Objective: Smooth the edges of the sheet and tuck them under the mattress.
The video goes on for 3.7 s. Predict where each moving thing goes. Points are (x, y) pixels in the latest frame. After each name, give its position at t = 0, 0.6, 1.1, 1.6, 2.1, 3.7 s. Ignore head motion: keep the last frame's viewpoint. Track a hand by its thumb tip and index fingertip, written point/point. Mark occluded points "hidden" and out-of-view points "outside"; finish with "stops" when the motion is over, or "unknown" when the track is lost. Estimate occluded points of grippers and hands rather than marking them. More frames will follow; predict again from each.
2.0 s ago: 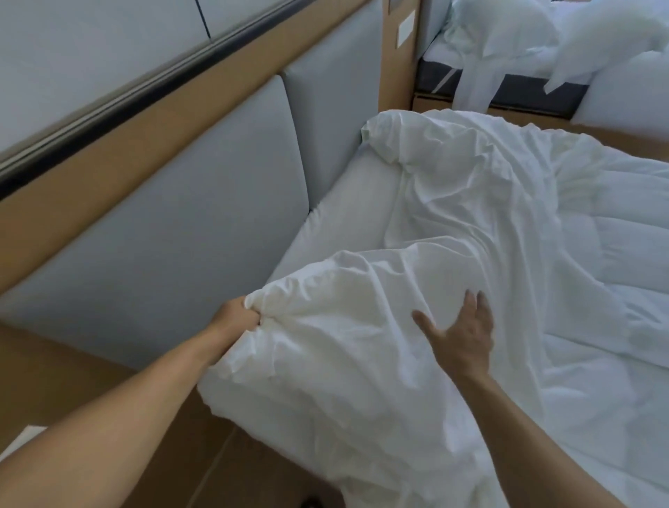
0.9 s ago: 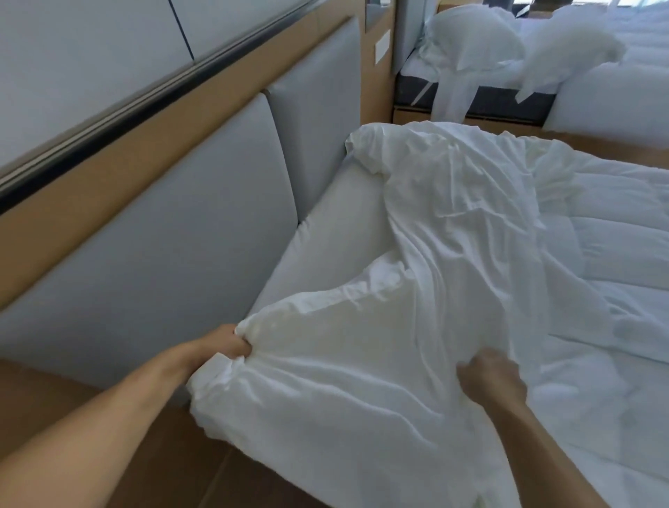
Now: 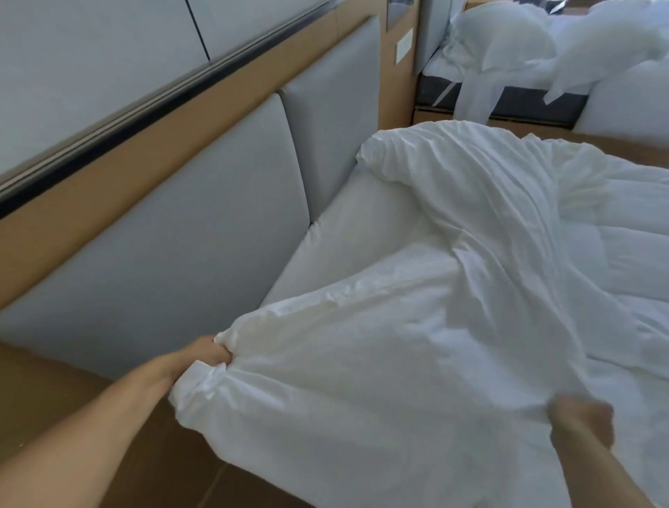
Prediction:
white duvet cover: (450, 309) (446, 275) (465, 259) (425, 265) (419, 257) (442, 278)
left hand: (225, 364)/(239, 356) (244, 412)/(262, 396) (361, 296)/(356, 291) (266, 283)/(261, 292) (355, 266)/(336, 265) (335, 261)/(311, 262)

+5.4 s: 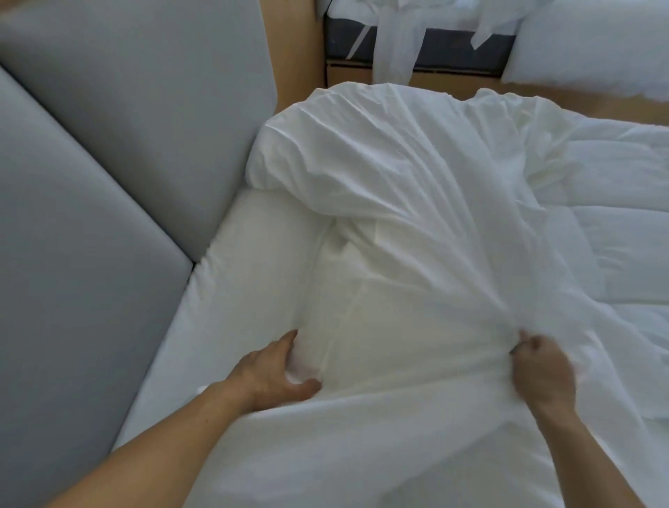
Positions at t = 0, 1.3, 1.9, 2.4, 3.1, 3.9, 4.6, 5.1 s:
white duvet cover: (418, 314) (387, 314) (398, 291) (398, 355) (390, 494) outside outside outside
left hand: (325, 385)/(301, 327) (291, 292)/(256, 286) (235, 210)/(216, 221) (310, 373)/(291, 335) outside outside outside outside
right hand: (531, 330)/(526, 353) (466, 337)/(540, 320) (622, 293)/(624, 326) (568, 426)/(601, 415) outside outside outside outside

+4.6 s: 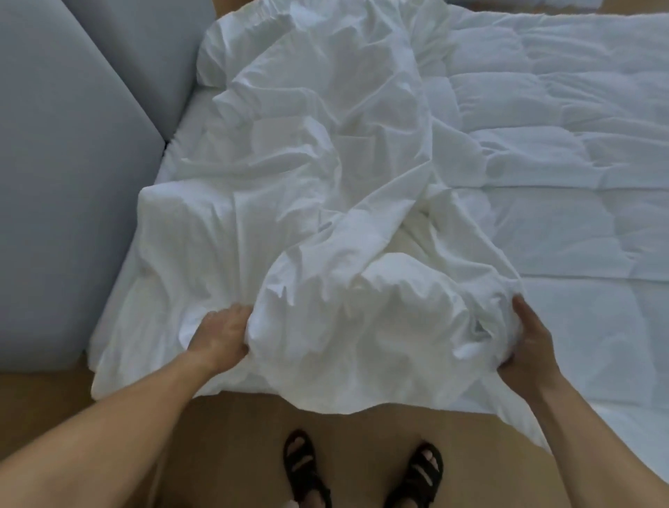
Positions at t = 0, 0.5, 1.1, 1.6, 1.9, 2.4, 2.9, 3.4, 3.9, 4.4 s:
white duvet cover: (314, 220) (314, 222) (320, 226) (323, 228) (337, 223) (352, 225) (378, 225) (328, 223) (325, 221) (331, 226)
left hand: (254, 338)/(253, 310) (202, 293)/(213, 288) (237, 321)/(236, 309) (257, 332)/(267, 311) (300, 356)/(298, 289) (326, 377)/(322, 303) (294, 285)/(301, 273) (217, 223)/(206, 221) (264, 273)/(271, 225) (313, 294)/(315, 278)
right hand: (511, 294)/(480, 291) (408, 341)/(415, 324) (546, 365)/(559, 370) (502, 359)/(494, 350) (493, 380)/(500, 331) (564, 387)/(550, 378) (472, 362)/(491, 375) (454, 364)/(473, 326) (441, 340)/(420, 346) (454, 346)/(435, 359)

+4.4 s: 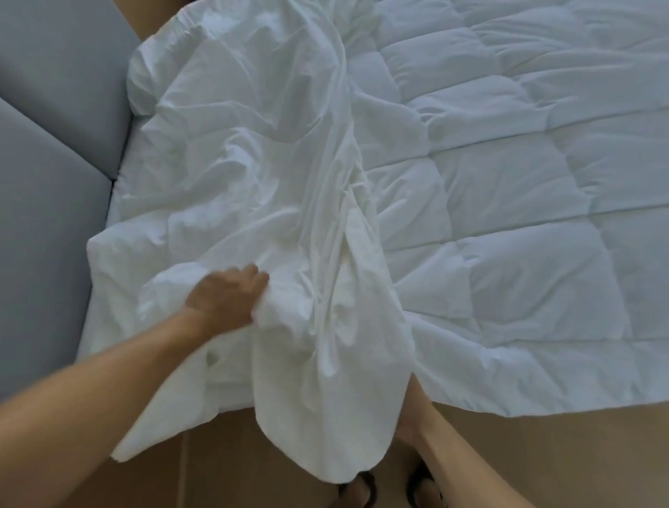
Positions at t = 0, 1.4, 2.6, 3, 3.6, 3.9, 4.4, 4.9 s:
white duvet cover: (251, 230) (369, 153) (435, 124) (483, 108) (611, 59) (569, 82) (582, 67) (510, 89)
white quilted duvet: (512, 189) (569, 139) (626, 126) (626, 124) (662, 116) (668, 114) outside (665, 80)
left hand: (253, 302)/(252, 286) (344, 170)/(341, 168) (477, 220)/(474, 203) (493, 146)/(476, 139) (602, 222)/(551, 142) (559, 226)/(592, 173) (609, 128)/(611, 124) (465, 170)/(445, 152)
right hand: (398, 325)/(384, 342) (573, 250)/(564, 250) (602, 238)/(568, 223) (636, 232)/(617, 247) outside outside outside/(654, 208) outside

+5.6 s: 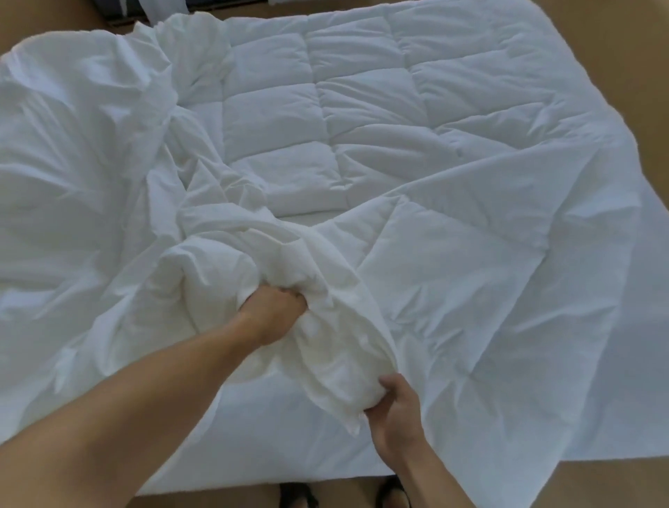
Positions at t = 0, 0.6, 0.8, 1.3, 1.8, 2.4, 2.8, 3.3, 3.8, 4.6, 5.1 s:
white duvet cover: (131, 241) (101, 254) (105, 259) (111, 186) stops
white quilted duvet: (434, 199) (432, 176) (426, 175) (273, 132) stops
left hand: (294, 309)/(301, 293) (254, 289)/(269, 285) (300, 363)/(311, 335) (468, 303)/(448, 258) outside outside outside outside outside outside outside
right hand: (378, 378)/(364, 360) (413, 323)/(407, 332) (408, 367)/(402, 366) (561, 352)/(573, 329) outside outside outside outside outside outside outside

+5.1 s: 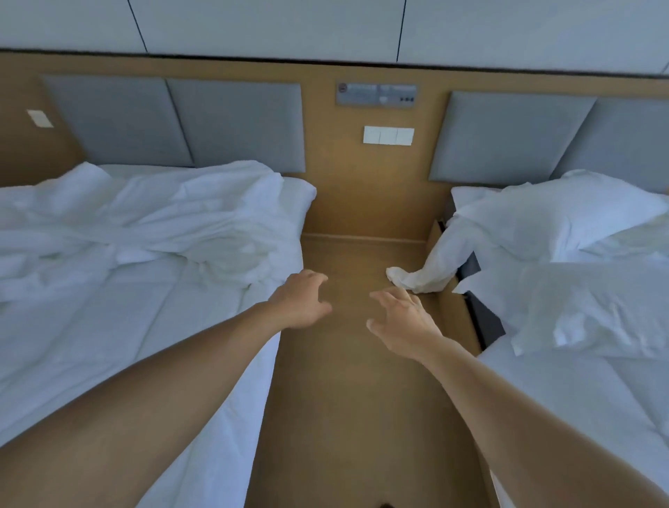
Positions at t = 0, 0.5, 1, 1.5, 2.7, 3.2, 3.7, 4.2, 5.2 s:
white duvet cover: (152, 225) (152, 225) (152, 225) (152, 225) (185, 231) (198, 219) (202, 216) (196, 233) (185, 239)
left hand: (327, 303)/(325, 275) (301, 207)/(294, 194) (295, 159)/(286, 151) (279, 156)/(265, 153) (277, 188)/(268, 189) (294, 183)/(295, 188) (284, 157)/(283, 161) (294, 166)/(288, 170) (238, 169)/(246, 172)
right hand: (370, 317)/(371, 289) (332, 201)/(327, 188) (314, 155)/(309, 149) (290, 149)/(286, 148) (264, 146)/(263, 142) (297, 151)/(297, 150) (303, 141)/(301, 144) (263, 155)/(265, 164) (256, 155)/(260, 151)

